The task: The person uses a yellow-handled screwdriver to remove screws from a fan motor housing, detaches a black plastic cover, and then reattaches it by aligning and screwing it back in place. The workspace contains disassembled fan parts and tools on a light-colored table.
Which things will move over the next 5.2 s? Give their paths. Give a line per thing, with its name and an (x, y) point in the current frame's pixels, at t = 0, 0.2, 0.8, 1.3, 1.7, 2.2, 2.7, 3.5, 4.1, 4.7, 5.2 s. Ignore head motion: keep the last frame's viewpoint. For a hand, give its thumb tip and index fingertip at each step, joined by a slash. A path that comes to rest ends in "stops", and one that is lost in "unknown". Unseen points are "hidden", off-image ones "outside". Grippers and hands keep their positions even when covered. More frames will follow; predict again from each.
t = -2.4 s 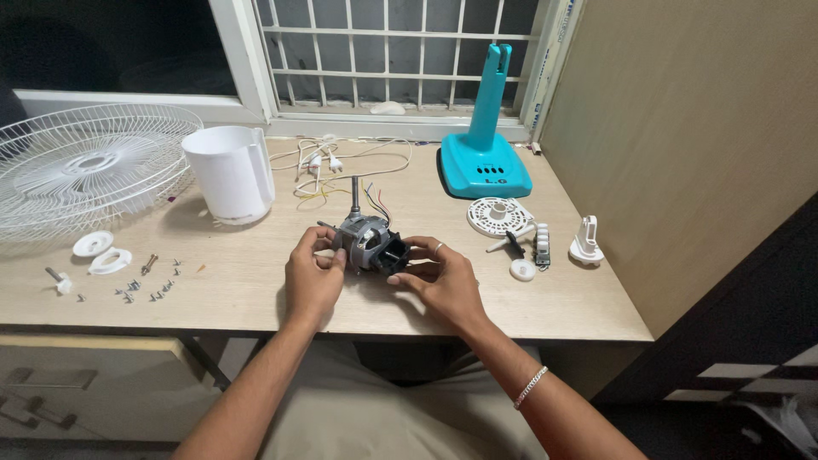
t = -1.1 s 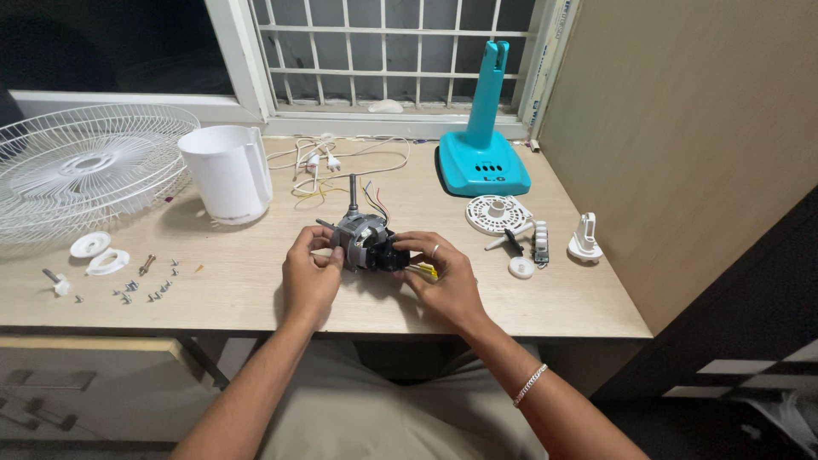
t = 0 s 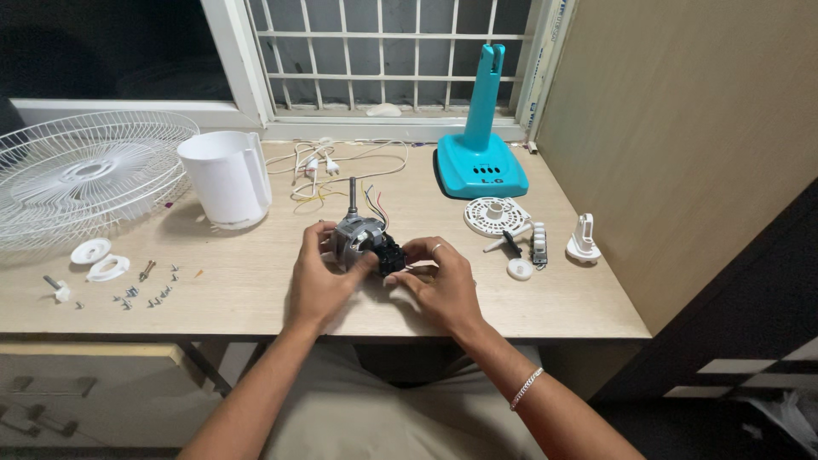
grey metal fan motor: (357, 239) (356, 240) (355, 241) (356, 241) (355, 241) (356, 239) (353, 239) (327, 243) stops
black plastic gearbox cover: (389, 257) (385, 257) (382, 257) (376, 260) (377, 261) (374, 259) (371, 262) (347, 270) stops
left hand: (374, 256)/(336, 232) (392, 276)/(335, 223) (393, 273)/(329, 218) (396, 275)/(335, 220) (394, 271)/(330, 221) (388, 272)/(333, 220) (387, 278)/(330, 220) (363, 282)/(303, 224) stops
right hand: (390, 276)/(405, 248) (395, 274)/(406, 252) (398, 274)/(403, 252) (397, 276)/(402, 257) (401, 267)/(401, 252) (399, 267)/(400, 254) (392, 269)/(397, 248) (167, 308)/(153, 298) (153, 301)/(150, 294) (151, 302)/(148, 299) (146, 302)/(139, 296)

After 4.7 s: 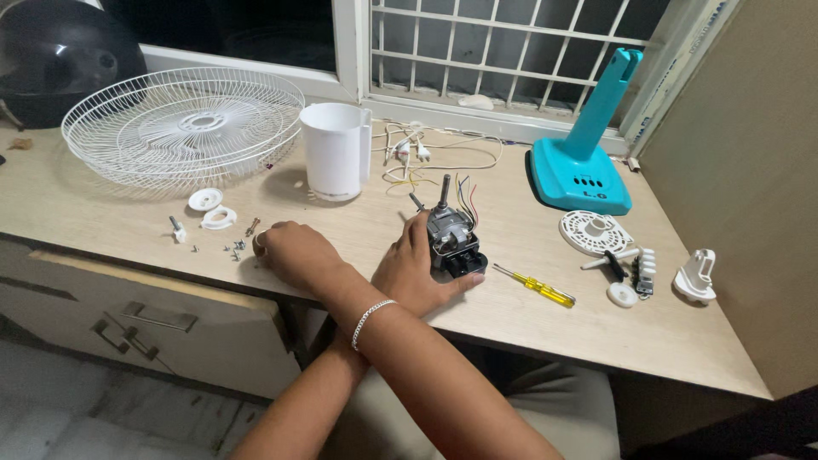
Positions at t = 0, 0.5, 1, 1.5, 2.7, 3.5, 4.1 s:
grey metal fan motor: (449, 231) (451, 231) (451, 233) (453, 229) (469, 241) (465, 237) (463, 237)
black plastic gearbox cover: (464, 262) (466, 262) (466, 264) (469, 258) (486, 266) stops
left hand: (480, 280)/(425, 212) (482, 281)/(425, 212) (482, 282)/(425, 213) (483, 278)/(426, 214) (500, 285)/(443, 220) (469, 284)/(473, 255) (465, 284)/(468, 264)
right hand: (267, 260)/(263, 256) (263, 259)/(256, 253) (275, 257)/(272, 259) (334, 234)/(335, 229) (514, 266)/(512, 259) stops

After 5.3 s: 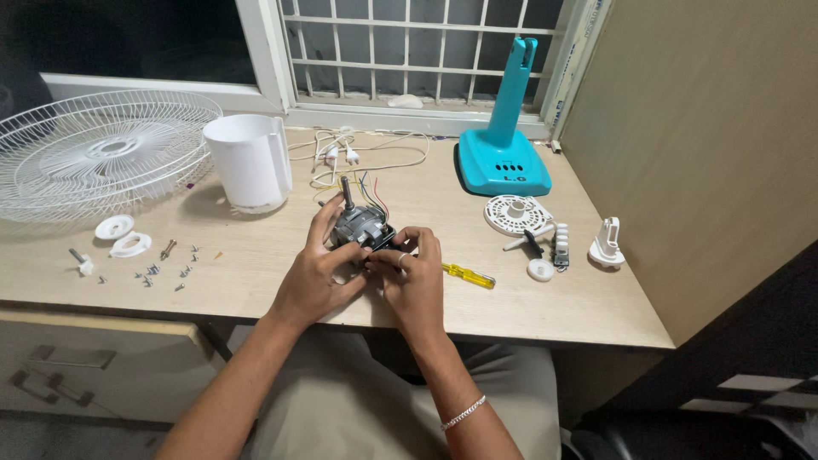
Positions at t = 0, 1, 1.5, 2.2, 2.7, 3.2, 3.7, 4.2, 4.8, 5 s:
yellow-handled screwdriver: (459, 272) (459, 272) (459, 272) (459, 272) (454, 271) (463, 263) (418, 281) (410, 281) (407, 277) (408, 274)
right hand: (373, 268)/(372, 253) (375, 269)/(375, 255) (377, 263)/(377, 252) (377, 263)/(379, 248) (452, 276)/(465, 257) (467, 277)/(460, 260) (411, 291)/(409, 271) (404, 289)/(401, 269) (396, 283)/(405, 270) (394, 276)/(402, 269)

